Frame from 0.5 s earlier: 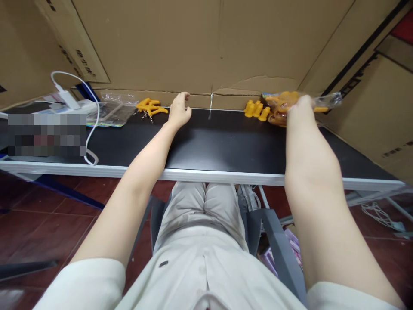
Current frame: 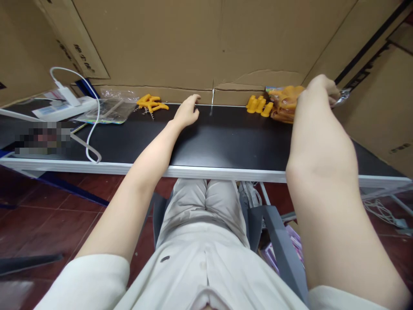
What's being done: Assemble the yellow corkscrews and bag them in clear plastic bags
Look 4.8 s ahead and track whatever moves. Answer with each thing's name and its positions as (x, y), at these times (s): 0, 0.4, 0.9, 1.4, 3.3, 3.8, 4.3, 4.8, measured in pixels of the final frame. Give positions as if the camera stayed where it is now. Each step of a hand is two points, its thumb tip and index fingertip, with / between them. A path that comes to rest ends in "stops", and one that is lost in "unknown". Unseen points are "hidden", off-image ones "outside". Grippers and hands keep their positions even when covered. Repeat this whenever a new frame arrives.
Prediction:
yellow T-handle corkscrew: (150, 105) (150, 105) (150, 105) (150, 105) hidden hidden (171, 99) (189, 117)
yellow corkscrew sleeve: (251, 104) (251, 104) (251, 104) (250, 104) (242, 112) (242, 111) (241, 111) (238, 110)
left hand: (196, 111)/(202, 100) (197, 115)/(203, 115) (197, 116)/(203, 117) (198, 117)/(203, 118) (162, 107)/(155, 100) unknown

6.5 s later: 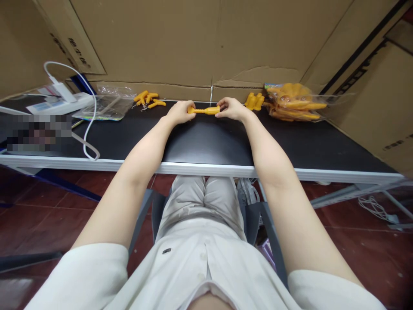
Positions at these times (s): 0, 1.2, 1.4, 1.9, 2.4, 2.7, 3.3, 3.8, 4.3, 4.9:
right hand: (212, 119)/(213, 107) (211, 115)/(214, 105) (210, 112)/(216, 107) (207, 96)/(216, 110) (205, 107)/(211, 101) (210, 108)/(210, 106) (211, 115)/(212, 112) (210, 107)/(212, 108) stops

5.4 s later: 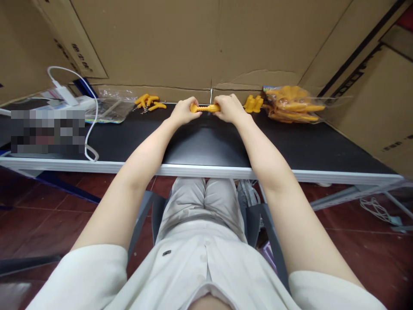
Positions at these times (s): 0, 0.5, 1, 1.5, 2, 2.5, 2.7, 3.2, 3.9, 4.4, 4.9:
right hand: (209, 111)/(213, 109) (209, 111)/(213, 110) (213, 112)/(212, 109) (214, 112)/(212, 110) (212, 116)/(214, 112) (212, 114)/(212, 109) (210, 112)/(210, 109) (211, 116)/(213, 112) (212, 119)/(212, 102) (211, 115)/(213, 109) (210, 118)/(208, 104)

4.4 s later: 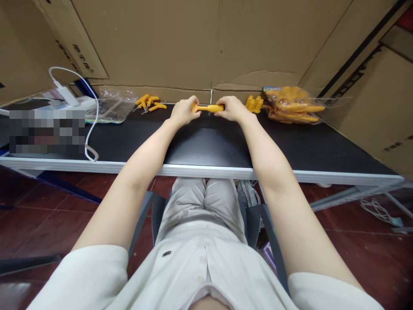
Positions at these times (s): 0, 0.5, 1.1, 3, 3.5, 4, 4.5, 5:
yellow T-handle corkscrew: (198, 108) (195, 107) (227, 103) (235, 105) stops
yellow corkscrew sleeve: (216, 108) (213, 107) (236, 106) (239, 111) (239, 111) (239, 111) (239, 111) hidden
yellow T-handle corkscrew: (157, 106) (157, 106) (157, 106) (157, 106) (161, 106) (164, 106) (182, 109) (187, 114)
yellow corkscrew sleeve: hidden hidden hidden hidden hidden (256, 105) (247, 91) (229, 101)
left hand: (197, 115)/(198, 106) (195, 113)/(196, 103) (194, 118)/(196, 104) (180, 114)/(179, 108) (166, 112)/(158, 107) (168, 105)/(164, 99) (183, 115)/(185, 104) (183, 117)/(189, 109)
right hand: (212, 115)/(213, 109) (211, 119)/(209, 105) (228, 112)/(236, 109) unknown

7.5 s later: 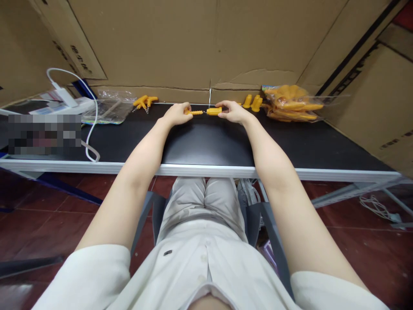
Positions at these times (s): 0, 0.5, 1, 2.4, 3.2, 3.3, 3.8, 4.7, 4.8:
left hand: (189, 117)/(191, 113) (191, 116)/(192, 111) (190, 118)/(192, 112) (191, 114)/(193, 107) (191, 114)/(193, 109) (190, 113)/(193, 108) stops
right hand: (216, 118)/(212, 109) (211, 105)/(215, 110) (210, 117)/(215, 111) (211, 91)/(214, 114) (209, 98)/(217, 111) (210, 96)/(216, 110) (216, 97)/(217, 110) (209, 99)/(214, 109) (209, 105)/(214, 105)

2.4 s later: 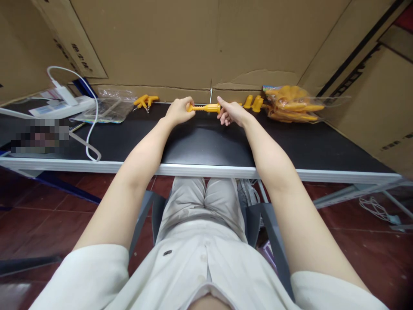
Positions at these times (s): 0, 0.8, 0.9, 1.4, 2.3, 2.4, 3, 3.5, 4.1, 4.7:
right hand: (212, 91)/(214, 114) (210, 98)/(218, 111) (211, 96)/(217, 110) (217, 97)/(218, 110) (209, 99)/(215, 109) (210, 105)/(215, 105) (209, 94)/(219, 108) (210, 92)/(214, 107) (214, 115)/(215, 102) (210, 117)/(213, 107)

